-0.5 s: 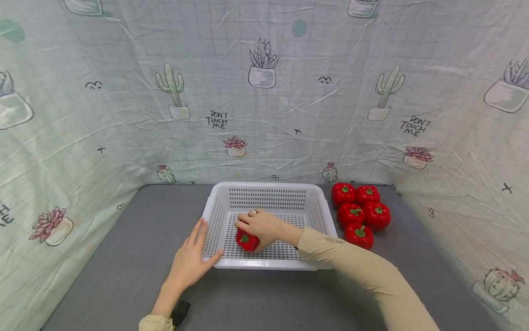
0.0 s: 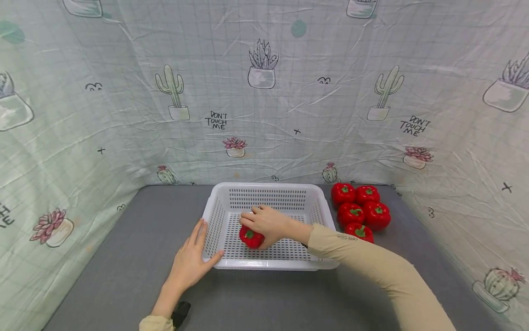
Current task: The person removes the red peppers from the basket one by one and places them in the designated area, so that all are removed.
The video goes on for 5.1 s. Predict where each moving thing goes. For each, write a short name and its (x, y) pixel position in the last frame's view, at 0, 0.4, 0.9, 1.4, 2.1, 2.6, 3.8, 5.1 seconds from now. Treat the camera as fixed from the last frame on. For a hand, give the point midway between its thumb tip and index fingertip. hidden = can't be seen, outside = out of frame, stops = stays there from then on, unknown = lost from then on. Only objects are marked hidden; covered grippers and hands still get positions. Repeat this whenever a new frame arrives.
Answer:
red bell pepper: (252, 235) (263, 226) (283, 224) (304, 224) (330, 221) (356, 224) (389, 233) hidden
right hand: (247, 237) (258, 230) (278, 229) (297, 229) (326, 225) (353, 225) (389, 235) unknown

